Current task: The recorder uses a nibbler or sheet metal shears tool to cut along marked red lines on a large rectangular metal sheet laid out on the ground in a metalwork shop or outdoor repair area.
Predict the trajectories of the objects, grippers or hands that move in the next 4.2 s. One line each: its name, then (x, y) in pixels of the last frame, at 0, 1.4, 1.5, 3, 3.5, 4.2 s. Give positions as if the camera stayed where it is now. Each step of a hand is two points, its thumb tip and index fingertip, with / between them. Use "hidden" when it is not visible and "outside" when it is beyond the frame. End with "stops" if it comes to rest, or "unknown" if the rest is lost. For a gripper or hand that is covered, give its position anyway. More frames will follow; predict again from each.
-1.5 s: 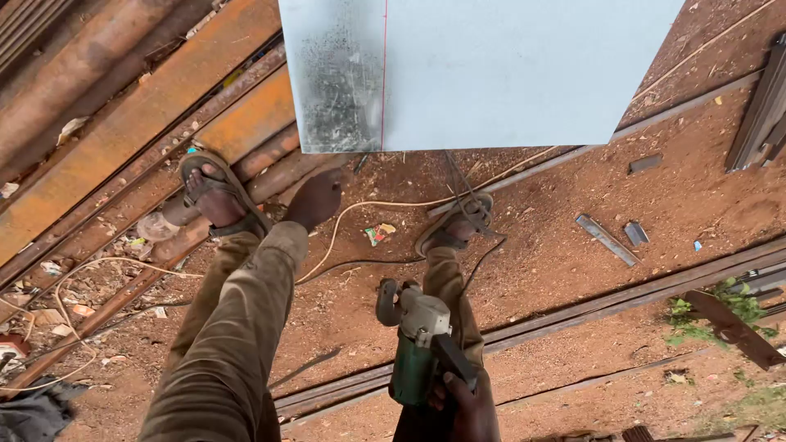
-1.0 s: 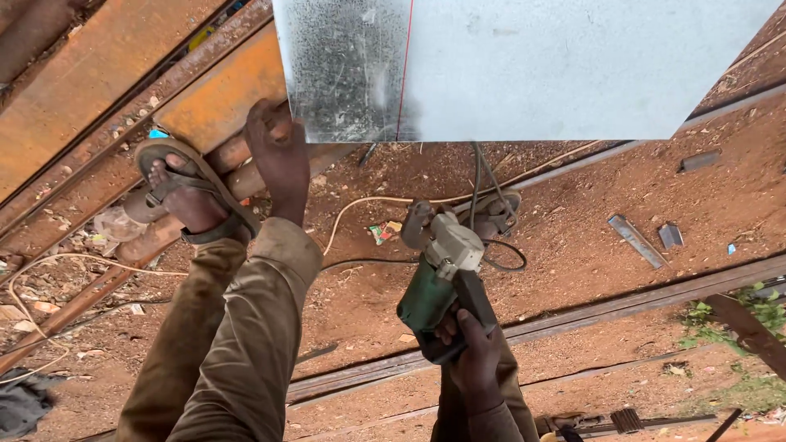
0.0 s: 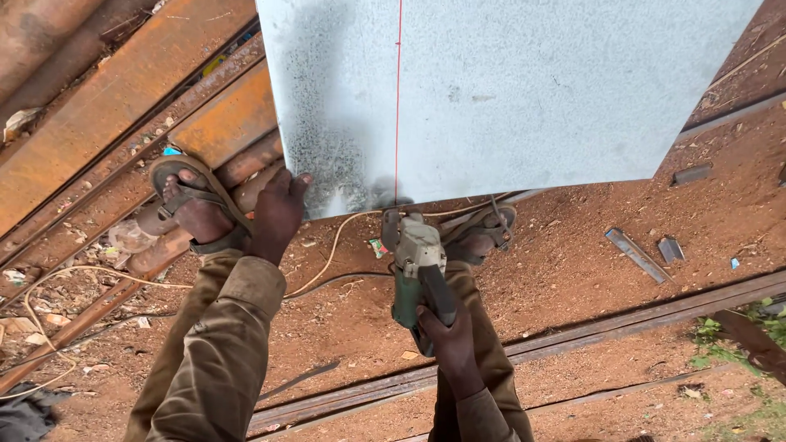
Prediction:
green electric sheet metal shears: (415, 270) (415, 266) (414, 265) (415, 246) (420, 243) (418, 229)
galvanized metal sheet with red lines: (491, 92) (465, 93) (463, 91) (461, 78) (467, 77) (466, 72)
left hand: (307, 176)/(296, 184) (309, 182)/(297, 192) (308, 182)/(297, 192) (303, 191)/(293, 196) (305, 198)/(293, 203) (301, 199)/(289, 204)
right hand: (420, 308)/(428, 296) (420, 312)/(425, 304) (421, 311)/(425, 306) (436, 284)/(437, 274) (447, 277)/(444, 264) (448, 255)/(444, 248)

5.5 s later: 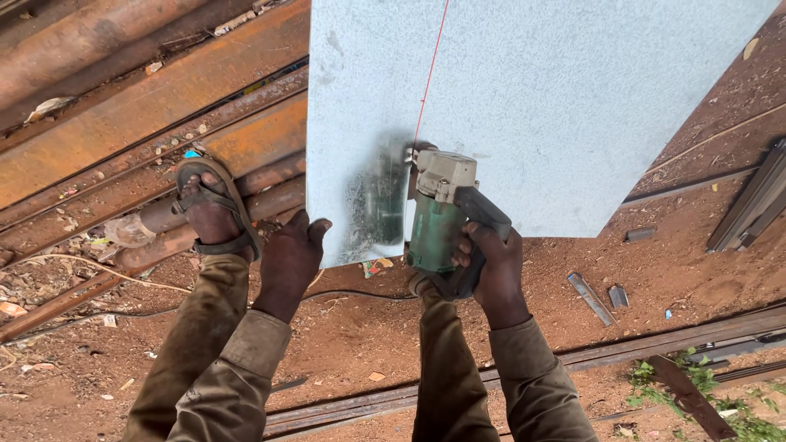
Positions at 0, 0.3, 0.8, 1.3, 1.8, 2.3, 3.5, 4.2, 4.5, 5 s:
green electric sheet metal shears: (441, 207) (446, 187) (450, 153) (457, 110) (460, 56) outside outside outside outside (471, 39)
galvanized metal sheet with red lines: (506, 117) (513, 107) (520, 88) (530, 62) (532, 30) outside outside outside outside (502, 126)
left hand: (329, 220)/(311, 226) (329, 223)/(312, 228) (328, 227)/(311, 232) (332, 232)/(316, 240) (332, 238)/(317, 248) (330, 243)/(316, 253) (321, 259)/(314, 254) (304, 206)/(297, 202) (275, 181)/(276, 178) (297, 141)/(268, 135)
right hand: (473, 227)/(467, 227) (484, 205)/(477, 206) (494, 164)/(484, 172) (512, 115)/(499, 126) (526, 52)/(509, 71) outside/(523, 11) outside outside outside (399, 230)/(417, 214)

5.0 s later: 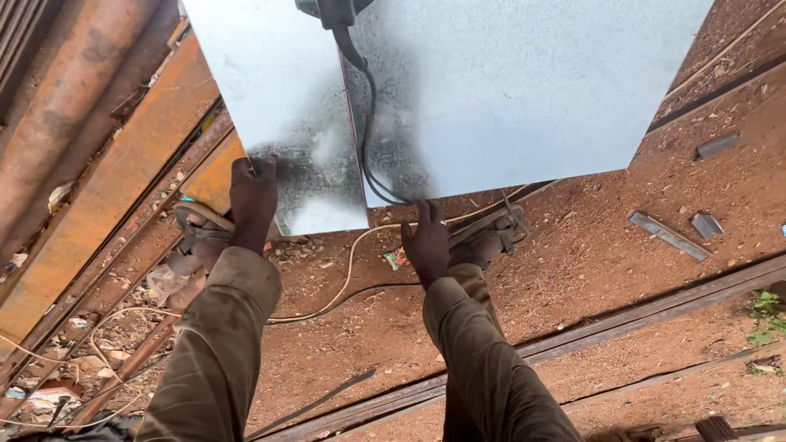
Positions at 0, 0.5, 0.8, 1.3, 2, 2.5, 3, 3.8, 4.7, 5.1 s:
green electric sheet metal shears: (332, 7) (332, 7) (332, 7) (332, 7) (332, 7) (336, 52) (361, 66) (335, 45) (346, 54) (334, 40)
galvanized metal sheet with red lines: (448, 86) (465, 99) (454, 107) (459, 127) (449, 82) outside outside outside outside outside
black power cord: (366, 153) (366, 160) (383, 169) (411, 236) (628, 42) (620, 122) stops
left hand: (272, 160)/(245, 161) (255, 158)/(253, 172) (255, 156)/(254, 172) (242, 179)/(242, 206) (271, 185)/(268, 202) (333, 251)/(338, 247) (273, 255)/(274, 252) (271, 80)/(277, 102) (269, 111)/(280, 128) (266, 123)/(277, 147)
right hand: (402, 221)/(417, 200) (404, 213)/(411, 200) (412, 242)/(417, 231) (448, 390)/(426, 388) outside (356, 71)/(367, 73) (364, 92)/(369, 93) (349, 87)/(358, 93) (378, 85)/(387, 93) (382, 70)/(382, 83)

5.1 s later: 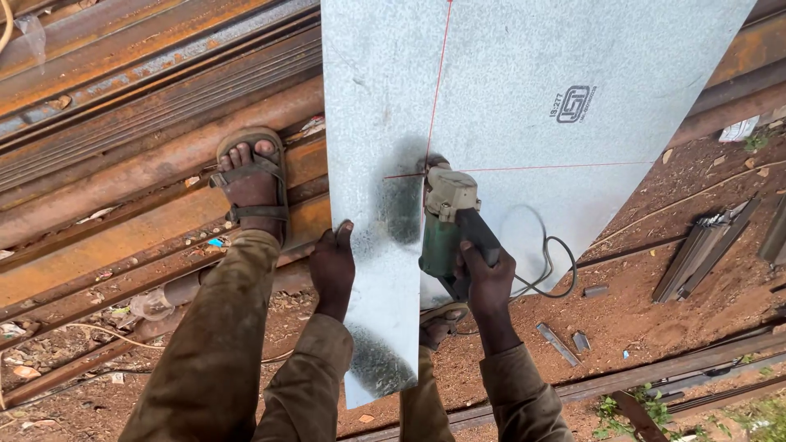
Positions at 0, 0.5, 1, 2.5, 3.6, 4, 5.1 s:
green electric sheet metal shears: (447, 223) (451, 211) (453, 191) (451, 89) (444, 75) (452, 71) (462, 76)
galvanized metal sheet with red lines: (506, 141) (505, 136) (512, 126) (519, 23) outside stops
left hand: (347, 225)/(341, 238) (348, 227)/(343, 238) (351, 235)/(342, 242) (349, 248)/(350, 250) (337, 215)/(327, 219) (275, 91)/(279, 95) (333, 149)/(318, 144)
right hand: (464, 243)/(460, 248) (470, 229)/(465, 235) (477, 208)/(473, 214) (493, 83)/(488, 100) (477, 89)/(471, 92) (476, 96)/(470, 104) (458, 108)/(456, 114)

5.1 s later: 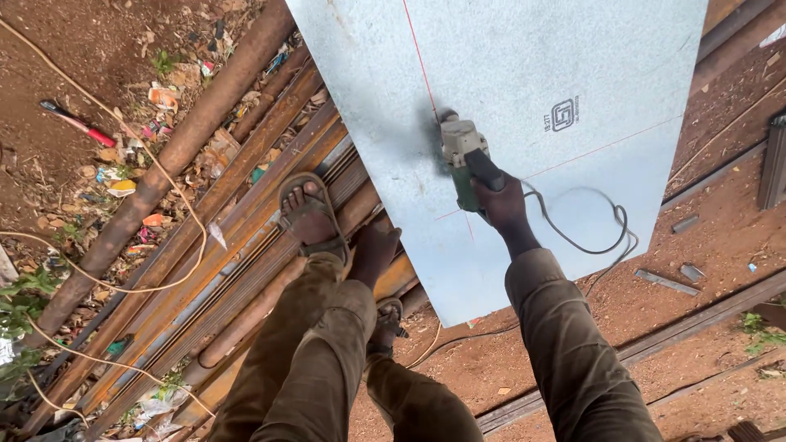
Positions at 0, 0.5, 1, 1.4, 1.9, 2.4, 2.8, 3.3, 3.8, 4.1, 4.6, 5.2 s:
green electric sheet metal shears: (465, 162) (463, 162) (462, 163) (456, 163) (463, 161) (471, 162) (462, 150) (455, 126) (442, 101) (432, 83) (422, 54) (401, 19)
galvanized metal sheet with red lines: (516, 123) (499, 114) (491, 116) (496, 119) (493, 121) (491, 119) (490, 117) (492, 104) (493, 84) (490, 67) (485, 49) (481, 31)
left hand: (399, 229)/(386, 226) (394, 195)/(376, 198) (379, 194)/(381, 199) (384, 196)/(390, 212) (395, 208)/(391, 230) (397, 215)/(380, 225) (399, 221)/(383, 227) (403, 224)/(394, 234) (408, 230)/(410, 257) (406, 232)/(411, 259) (408, 238)/(416, 268) (404, 240)/(411, 257)
right hand: (471, 184)/(472, 184) (468, 183)/(473, 174) (478, 175)/(480, 177) (462, 182)/(468, 183) (475, 176)/(480, 177) (490, 176)/(493, 183) (483, 161)/(485, 171) (479, 134)/(479, 145) (466, 102)/(467, 113) (457, 80)/(458, 95) (448, 46)/(448, 58) outside/(430, 18)

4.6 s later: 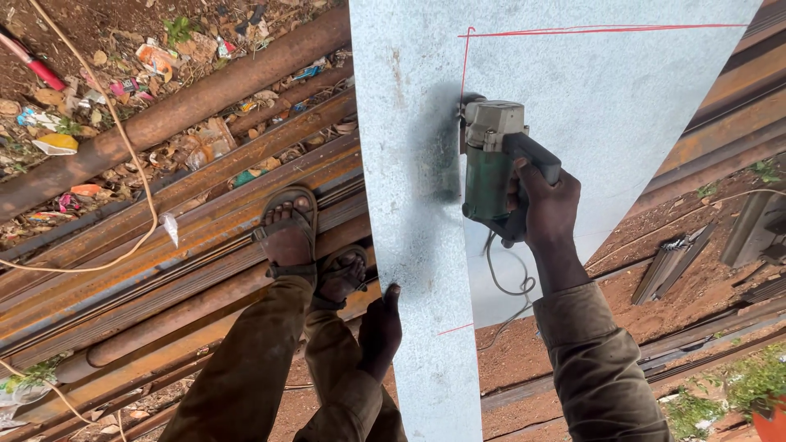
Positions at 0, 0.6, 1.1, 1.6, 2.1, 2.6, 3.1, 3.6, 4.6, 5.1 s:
green electric sheet metal shears: (493, 153) (491, 121) (489, 93) (486, 79) (476, 75) (470, 74) (475, 162) (478, 119) (473, 115) (473, 84)
galvanized metal sheet with red lines: (526, 150) (528, 134) (530, 127) (529, 126) (526, 125) (524, 128) (516, 135) (521, 143) (513, 141) (519, 134)
left hand: (397, 290)/(392, 317) (396, 294)/(390, 305) (396, 296)/(393, 314) (395, 297)/(389, 311) (391, 290)/(387, 297) (388, 283)/(387, 306) (391, 293)/(386, 311) (394, 298)/(387, 308) (393, 309)/(398, 318) (399, 313)/(402, 331)
right hand: (522, 161)/(514, 167) (525, 119)/(518, 132) (527, 86)/(519, 102) (523, 67)/(518, 87) (510, 62)/(505, 82) (493, 63)/(492, 83) (506, 154)/(499, 165) (500, 121)/(497, 129) (494, 124)/(491, 132) (507, 75)/(501, 90)

